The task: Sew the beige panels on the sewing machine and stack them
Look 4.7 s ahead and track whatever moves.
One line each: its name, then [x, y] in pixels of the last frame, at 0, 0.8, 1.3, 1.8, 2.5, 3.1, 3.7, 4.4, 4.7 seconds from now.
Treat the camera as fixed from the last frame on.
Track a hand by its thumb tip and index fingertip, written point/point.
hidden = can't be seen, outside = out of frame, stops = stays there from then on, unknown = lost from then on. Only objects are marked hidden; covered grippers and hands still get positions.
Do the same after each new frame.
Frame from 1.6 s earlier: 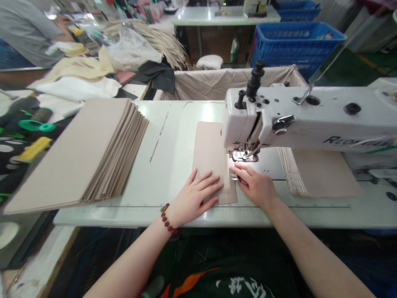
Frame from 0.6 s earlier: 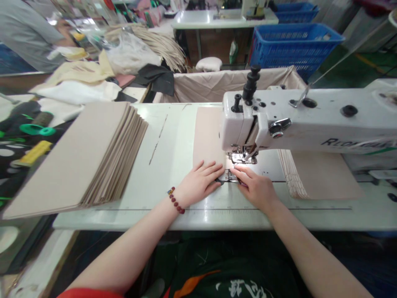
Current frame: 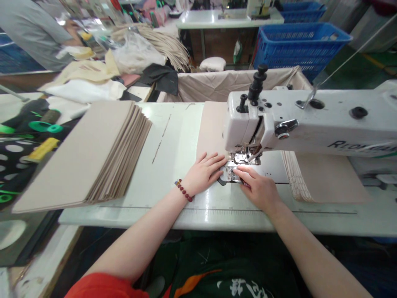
beige panel: [215, 132] [215, 131] [214, 132] [215, 132] [202, 201] [201, 206] [201, 209] [101, 155] [90, 145]
thread snips: [244, 183] [243, 182] [244, 182] [243, 183] [289, 230] [267, 239] [269, 233] [346, 229] [325, 211]
left hand: [223, 173]/[229, 161] [223, 172]/[228, 158] [223, 172]/[224, 153] [224, 171]/[223, 153] [192, 210]/[203, 199] [252, 233]/[250, 233] [242, 254]/[239, 257] [26, 172]/[41, 166] [56, 135]/[45, 147]
right hand: [241, 182]/[233, 170] [240, 181]/[234, 171] [241, 181]/[234, 171] [241, 183]/[235, 172] [283, 229]/[276, 226] [264, 244]/[267, 250] [267, 239]/[267, 243] [337, 223]/[334, 203] [317, 211]/[315, 190]

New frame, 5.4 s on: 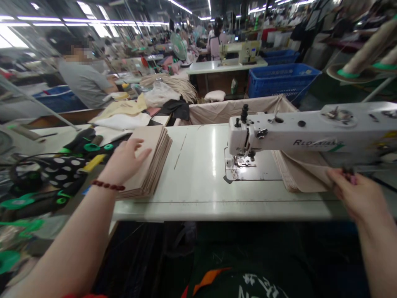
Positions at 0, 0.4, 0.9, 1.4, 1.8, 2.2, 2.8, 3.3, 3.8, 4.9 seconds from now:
beige panel: [143, 153] [132, 159] stops
beige panel: [311, 162] [313, 160] [309, 179] [225, 221] [207, 202] [213, 206] [224, 197] [225, 198] [225, 194] [222, 170]
thread snips: [328, 184] [343, 177] [339, 240] [319, 212] [305, 198] [274, 188] [243, 179] stops
left hand: [154, 152]/[146, 146] [296, 195]/[301, 175] [281, 169]/[290, 168] [219, 202]/[216, 192] [199, 194]/[190, 175] [213, 202]/[215, 185] [229, 192]/[230, 173] unknown

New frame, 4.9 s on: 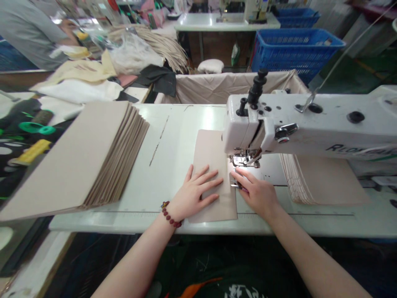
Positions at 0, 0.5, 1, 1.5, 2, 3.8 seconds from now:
beige panel: [213, 172] [213, 157] [212, 146] [212, 134] [212, 133] [179, 188]
left hand: [217, 196]/[223, 180] [219, 208]/[226, 187] [220, 195]/[227, 176] [220, 178]/[225, 161] [220, 177]/[225, 158] [165, 206]/[175, 192]

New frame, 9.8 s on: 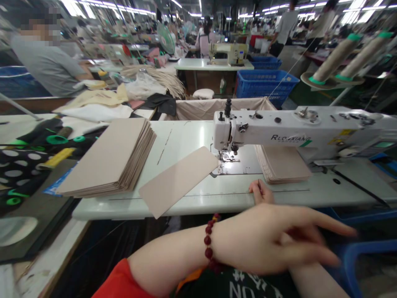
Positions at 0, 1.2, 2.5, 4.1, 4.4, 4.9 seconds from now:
beige panel: [180, 179] [194, 190] [188, 204] [114, 151] [104, 153] [104, 153]
beige panel: [285, 161] [285, 161] [285, 161] [285, 161] [286, 161] [248, 195]
thread snips: hidden [248, 214] [245, 231] [283, 182] [286, 178] [231, 237]
left hand: [287, 222]/[293, 213] [231, 203]/[231, 204] [183, 192]/[179, 194] [130, 159]/[119, 147] [158, 163]/[151, 146] [239, 195]/[244, 177]
right hand: [254, 185]/[253, 192] [244, 215]/[245, 219] [248, 230]/[235, 215] [282, 183]/[274, 175] [287, 177]/[280, 171] [227, 236]/[223, 235]

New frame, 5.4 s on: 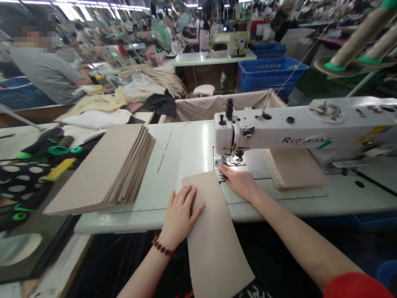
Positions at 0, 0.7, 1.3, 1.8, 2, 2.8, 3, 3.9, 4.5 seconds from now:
beige panel: [214, 232] [215, 208] [214, 201] [210, 195] [210, 189] [210, 167] [210, 163] [207, 149] hidden
thread snips: [235, 216] [232, 180] [232, 180] stops
left hand: [201, 206]/[198, 188] [212, 191]/[214, 173] [211, 189]/[212, 172] [210, 188]/[212, 172] [210, 188]/[212, 173] [211, 190]/[216, 179] [211, 191]/[216, 180] [216, 182]/[220, 171] unknown

